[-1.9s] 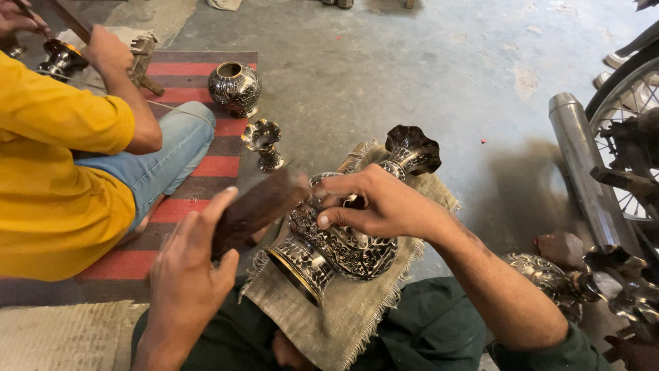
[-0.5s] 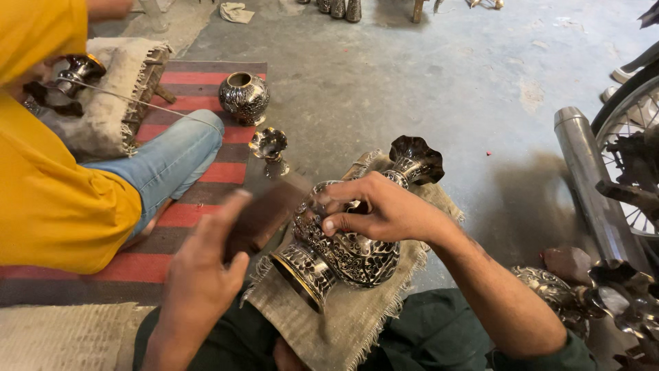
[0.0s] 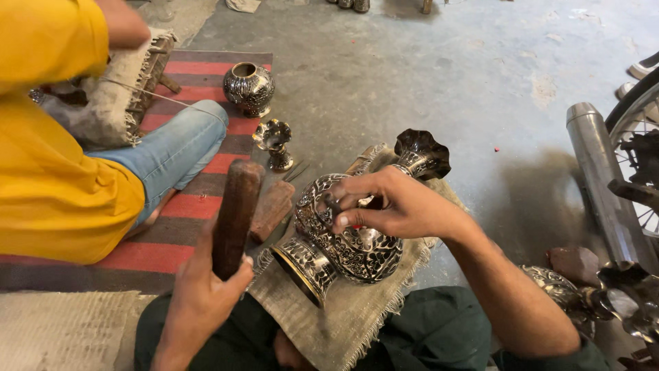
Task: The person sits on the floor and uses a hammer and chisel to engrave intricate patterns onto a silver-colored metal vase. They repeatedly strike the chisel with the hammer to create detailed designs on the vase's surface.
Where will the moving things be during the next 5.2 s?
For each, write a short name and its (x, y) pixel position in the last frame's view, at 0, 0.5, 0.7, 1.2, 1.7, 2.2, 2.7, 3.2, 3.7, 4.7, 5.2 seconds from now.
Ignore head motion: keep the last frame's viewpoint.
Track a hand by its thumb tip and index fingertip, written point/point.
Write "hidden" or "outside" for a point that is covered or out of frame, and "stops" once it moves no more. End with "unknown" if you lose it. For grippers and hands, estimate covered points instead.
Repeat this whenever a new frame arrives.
dark wooden mallet stick: (235, 225) (238, 228) (221, 235) (236, 233) (252, 219) (261, 213) (236, 198) (260, 206) (251, 202) (260, 207) (234, 232)
small metal chisel: (332, 203) (326, 208) (322, 216) (333, 197) (333, 196) (330, 203) (332, 199) (331, 198) (330, 198) (332, 199) (333, 206)
left hand: (247, 263)/(227, 217) (252, 272)/(230, 208) (241, 265)/(221, 207) (243, 266)/(221, 208) (245, 260)/(232, 194) (235, 250)/(228, 181) (242, 239)/(231, 176) (243, 237)/(236, 175) (244, 235)/(228, 171) (245, 243)/(241, 179) (254, 277)/(231, 224)
right hand: (341, 219)/(329, 206) (336, 230)/(322, 214) (330, 236)/(315, 217) (336, 213)/(329, 201) (335, 216)/(332, 200) (334, 223)/(334, 212) (334, 218)/(326, 200) (335, 219)/(324, 203) (332, 215)/(320, 197) (335, 218)/(327, 211) (342, 226)/(336, 217)

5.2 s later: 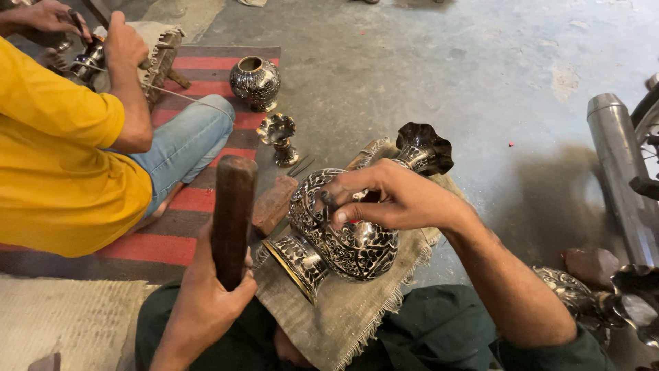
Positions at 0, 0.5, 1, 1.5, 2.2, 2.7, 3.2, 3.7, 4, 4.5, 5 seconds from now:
dark wooden mallet stick: (232, 227) (252, 222) (235, 217) (231, 210) (261, 203) (239, 193) (262, 202) (256, 202) (235, 198) (228, 208) (238, 206)
left hand: (251, 272)/(229, 219) (241, 254)/(226, 193) (236, 253)/(219, 190) (234, 249)/(210, 180) (234, 240)/(233, 175) (237, 231)/(226, 169) (237, 233)/(235, 173) (240, 235)/(234, 174) (236, 238)/(238, 176) (230, 246)/(213, 184) (240, 248)/(224, 181)
right hand: (337, 223)/(331, 214) (334, 229)/(319, 212) (332, 213)/(324, 206) (333, 220)/(322, 202) (331, 220)/(326, 207) (333, 219)/(320, 202) (331, 217)/(323, 210) (332, 220)/(322, 208) (334, 219)/(318, 202) (343, 216)/(334, 210) (342, 219)/(328, 210)

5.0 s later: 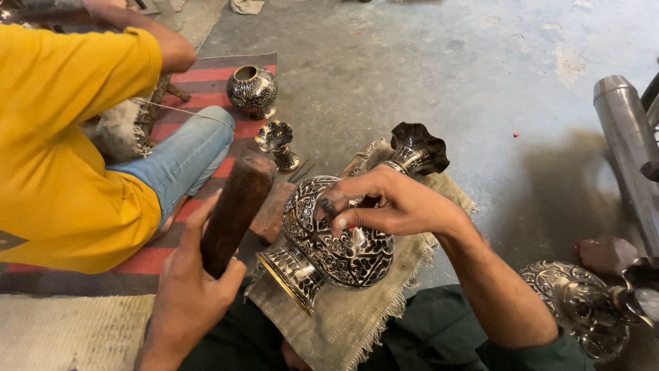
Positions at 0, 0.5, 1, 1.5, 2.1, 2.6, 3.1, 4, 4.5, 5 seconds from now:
dark wooden mallet stick: (233, 218) (240, 210) (208, 197) (255, 209) (256, 208) (248, 205) (221, 195) (152, 335) (167, 349) (207, 290)
small metal chisel: (329, 209) (332, 200) (328, 206) (329, 206) (329, 205) (329, 204) (330, 204) (370, 204) (440, 205) (457, 288)
left hand: (238, 260)/(217, 196) (224, 256)/(218, 187) (229, 245)/(204, 181) (231, 245)/(226, 182) (233, 239)/(229, 182) (234, 237)/(224, 178) (231, 242)/(226, 174) (171, 344)/(149, 308) (210, 338)/(185, 310) (242, 283)/(230, 258)
right hand: (336, 226)/(322, 218) (334, 218)/(325, 209) (335, 227)/(321, 203) (332, 224)/(324, 212) (332, 224)/(322, 216) (334, 218)/(316, 207) (336, 220)/(319, 209) (360, 249)/(376, 212) (430, 207)/(438, 197) (454, 293)/(455, 275)

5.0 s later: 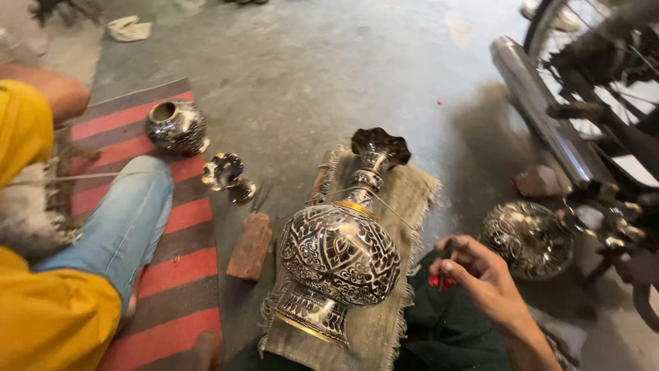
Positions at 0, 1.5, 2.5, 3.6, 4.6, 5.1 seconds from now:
dark wooden mallet stick: (208, 353) (271, 318) (280, 303) (257, 294) (243, 284) (241, 290)
small metal chisel: (446, 258) (338, 255) (339, 254) (341, 258) (338, 245) (351, 220)
left hand: (243, 331)/(219, 311) (275, 362)/(236, 318) (263, 339)/(249, 282) (249, 328)/(245, 270) (252, 330)/(222, 263) (237, 338)/(211, 276)
right hand: (445, 263)/(440, 248) (351, 268)/(332, 251) (351, 267)/(333, 253) (353, 269)/(334, 254) (348, 257)/(331, 239) (350, 233)/(334, 223)

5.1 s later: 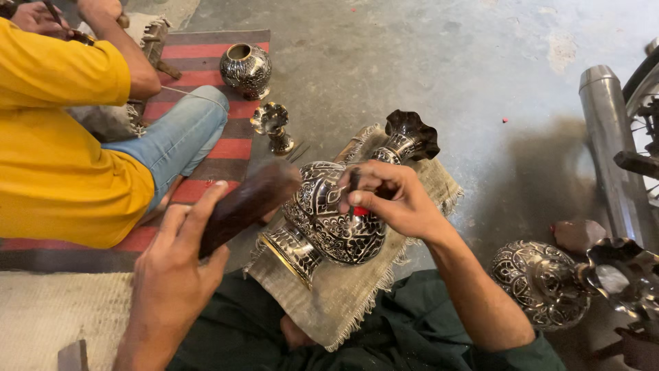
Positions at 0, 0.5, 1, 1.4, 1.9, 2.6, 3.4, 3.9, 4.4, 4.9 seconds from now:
dark wooden mallet stick: (240, 209) (232, 241) (208, 226) (238, 227) (249, 226) (249, 220) (252, 215) (246, 218) (211, 268) (278, 316)
small metal chisel: (354, 185) (326, 208) (322, 208) (322, 208) (324, 210) (322, 211) (326, 205) (320, 204) (387, 146) (413, 168)
left hand: (225, 248)/(219, 186) (249, 278)/(222, 232) (238, 258)/(207, 204) (236, 256)/(226, 197) (233, 244)/(227, 194) (237, 240)/(220, 190) (232, 234)/(231, 187) (228, 242)/(226, 195) (225, 294)/(202, 251) (281, 328)/(271, 293)
right hand: (349, 196)/(338, 183) (336, 225)/(322, 212) (330, 225)/(316, 204) (329, 226)/(313, 205) (331, 229)/(316, 213) (333, 228)/(315, 212) (332, 221)/(312, 209) (328, 219)/(318, 208) (384, 156)/(379, 155) (394, 163)/(408, 164)

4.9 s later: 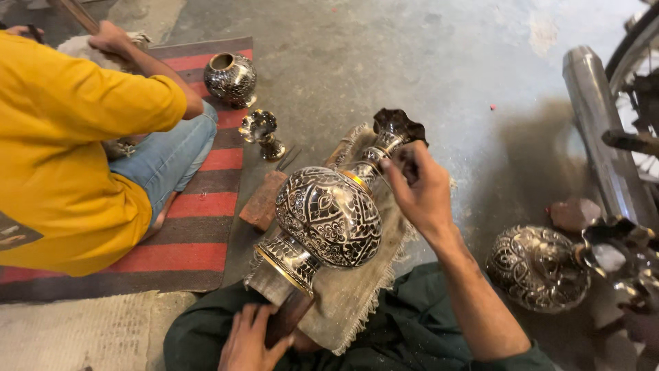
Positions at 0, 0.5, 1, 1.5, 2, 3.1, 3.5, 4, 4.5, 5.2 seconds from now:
dark wooden mallet stick: (283, 323) (293, 311) (305, 298) (280, 331) (244, 302) (238, 234) (238, 234) (251, 235) (225, 229) (246, 225)
small metal chisel: (404, 165) (435, 258) (426, 225) (334, 210) (313, 214) (311, 216) (311, 218) (315, 218) (309, 217) (316, 211)
left hand: (288, 335)/(275, 300) (317, 283)/(308, 275) (321, 286)/(310, 275) (294, 349)/(271, 313) (276, 323)/(249, 289) (239, 273)/(210, 216) (239, 271)/(210, 217) (227, 259)/(225, 213) (230, 258)/(194, 206) (224, 254)/(230, 199)
right hand: (385, 161)/(399, 161) (429, 258)/(434, 255) (423, 229)/(417, 217) (341, 226)/(332, 213) (321, 232)/(307, 208) (319, 237)/(309, 218) (320, 236)/(311, 221) (320, 238)/(312, 222) (319, 234)/(308, 219) (317, 230)/(308, 211)

